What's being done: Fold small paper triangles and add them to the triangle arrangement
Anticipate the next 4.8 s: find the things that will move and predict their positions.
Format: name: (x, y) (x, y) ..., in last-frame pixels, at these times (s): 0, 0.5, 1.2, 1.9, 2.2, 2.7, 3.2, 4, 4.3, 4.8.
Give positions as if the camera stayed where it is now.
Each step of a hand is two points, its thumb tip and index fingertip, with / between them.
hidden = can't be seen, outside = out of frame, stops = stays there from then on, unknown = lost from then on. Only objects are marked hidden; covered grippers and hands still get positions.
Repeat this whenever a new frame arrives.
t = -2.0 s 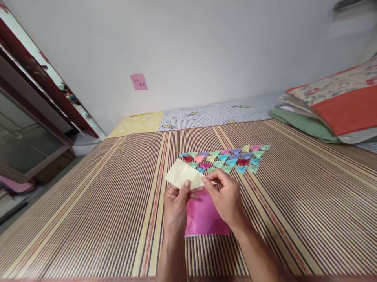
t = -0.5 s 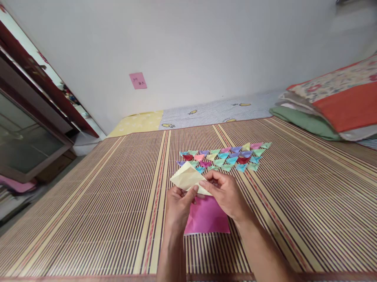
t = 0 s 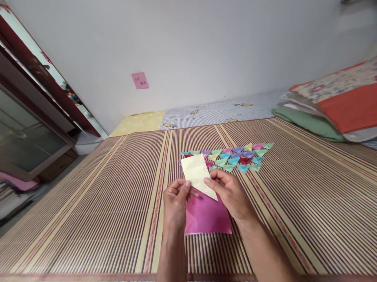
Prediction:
pale yellow origami paper: (198, 174) (199, 177) (195, 181) (188, 184) (189, 184) (188, 180) (192, 179) stops
left hand: (191, 180)/(191, 187) (190, 177)/(201, 195) (191, 178)/(189, 179) (186, 180)/(184, 179) (186, 180)/(185, 179) (189, 181)/(187, 179) (196, 183)/(194, 186) (198, 181)/(199, 181) stops
right hand: (203, 178)/(208, 185) (209, 182)/(211, 184) (207, 179)/(206, 179) (211, 188)/(195, 180) (214, 193)/(192, 184) (196, 187)/(195, 191) (200, 183)/(202, 190) (204, 178)/(207, 187) stops

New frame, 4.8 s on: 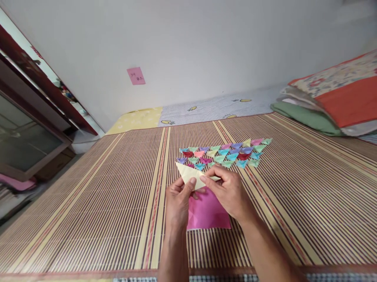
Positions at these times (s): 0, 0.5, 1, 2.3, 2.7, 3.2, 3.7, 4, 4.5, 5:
pale yellow origami paper: (193, 175) (193, 176) (189, 176) (205, 171) (203, 174) (192, 174) (193, 185) (200, 190) (204, 191) (206, 191)
left hand: (197, 177)/(199, 175) (196, 177)/(196, 177) (192, 177)/(190, 175) (196, 177)/(198, 183) (192, 179)/(193, 178) (190, 178)/(188, 180) (191, 185)/(193, 187) (198, 188)/(200, 187) (200, 189)/(203, 189) (201, 190)/(206, 191)
right hand: (202, 176)/(205, 185) (200, 177)/(203, 168) (205, 173)/(208, 167) (211, 169)/(212, 177) (207, 172)/(211, 182) (197, 182)/(209, 191) (212, 175)/(211, 184) (205, 184)/(202, 184) (206, 183)/(204, 185) (209, 185)/(205, 185)

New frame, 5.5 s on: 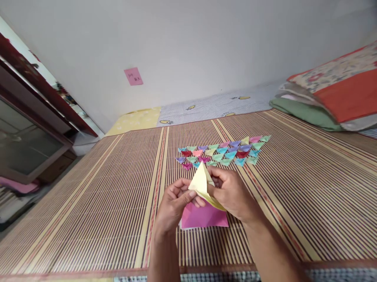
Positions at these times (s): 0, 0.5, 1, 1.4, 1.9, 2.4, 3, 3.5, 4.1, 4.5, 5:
pale yellow origami paper: (203, 186) (205, 188) (196, 193) (197, 194) (188, 186) (184, 182) (180, 179) (181, 182) (182, 185) (186, 183) (180, 182)
left hand: (198, 189)/(200, 188) (191, 181)/(196, 190) (192, 178)/(197, 189) (194, 182)/(195, 183) (180, 175)/(181, 177) (182, 175)/(185, 175) (182, 176)/(180, 172) (180, 175)/(179, 175) (177, 176)/(178, 179) (187, 179)/(184, 180) (182, 177)/(181, 176)
right hand: (197, 186)/(203, 188) (193, 186)/(193, 185) (192, 185)/(188, 185) (192, 185)/(184, 182) (188, 185)/(192, 187) (189, 185)/(198, 193) (190, 185)/(195, 191) (188, 185)/(200, 196) (189, 182)/(200, 193) (190, 179)/(201, 191) (189, 183)/(197, 198)

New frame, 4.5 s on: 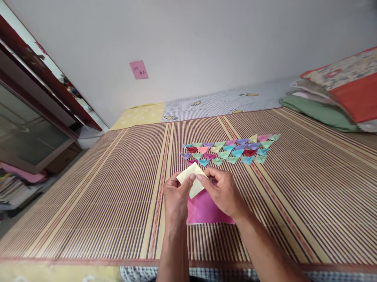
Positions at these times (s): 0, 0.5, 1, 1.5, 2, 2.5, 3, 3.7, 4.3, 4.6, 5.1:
pale yellow origami paper: (194, 179) (187, 177) (200, 181) (193, 178) (201, 183) (204, 182) (206, 179) (206, 180) (204, 182) (203, 184) (205, 189)
left hand: (195, 174)/(191, 175) (190, 172)/(188, 172) (203, 178)/(200, 178) (195, 174)/(191, 181) (206, 180)/(200, 187) (207, 182)/(197, 174) (202, 178)/(194, 174) (202, 178)/(195, 178) (196, 175)/(193, 179) (194, 175)/(191, 180) (206, 183)/(200, 182)
right hand: (198, 175)/(208, 187) (197, 179)/(204, 194) (203, 170)/(204, 175) (199, 173)/(199, 178) (202, 170)/(206, 182) (208, 165)/(210, 179) (212, 162)/(212, 177) (213, 164)/(212, 177) (208, 166)/(210, 179) (201, 172)/(203, 175) (204, 168)/(212, 184)

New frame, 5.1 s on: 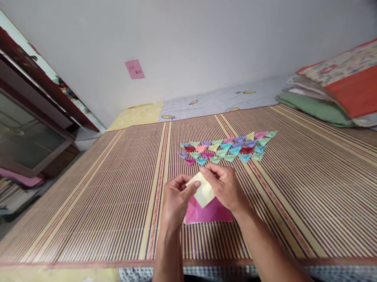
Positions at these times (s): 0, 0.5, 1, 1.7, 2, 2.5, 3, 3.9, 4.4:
pale yellow origami paper: (201, 189) (195, 184) (196, 188) (185, 177) (183, 176) (185, 179) (188, 185) (193, 185) (193, 187)
left hand: (203, 183)/(197, 181) (194, 176)/(188, 184) (196, 182)/(195, 178) (183, 174)/(178, 169) (182, 173)/(178, 169) (183, 175)/(179, 171) (184, 175)/(188, 175) (193, 184)/(190, 179) (187, 186)/(192, 175)
right hand: (201, 168)/(209, 183) (197, 173)/(208, 187) (196, 172)/(193, 182) (190, 179)/(193, 193) (190, 183)/(190, 191) (193, 181)/(186, 169) (190, 179)/(192, 184) (193, 176)/(198, 181) (191, 184)/(188, 188)

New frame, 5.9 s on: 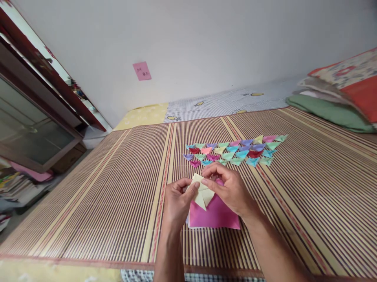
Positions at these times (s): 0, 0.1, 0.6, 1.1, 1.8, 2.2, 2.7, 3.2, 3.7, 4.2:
left hand: (203, 183)/(201, 186) (203, 184)/(201, 186) (206, 186)/(205, 187) (207, 187)/(206, 189) (207, 188)/(207, 194) (207, 188)/(201, 197) (207, 187)/(198, 197) (207, 187)/(195, 178) (207, 189)/(203, 192) (200, 184)/(197, 188)
right hand: (202, 178)/(204, 180) (202, 179)/(204, 181) (203, 180)/(205, 183) (204, 180)/(206, 183) (203, 184)/(204, 187) (203, 183)/(207, 188) (201, 182)/(206, 188) (200, 181)/(205, 185) (202, 181)/(206, 183) (198, 183)/(202, 185)

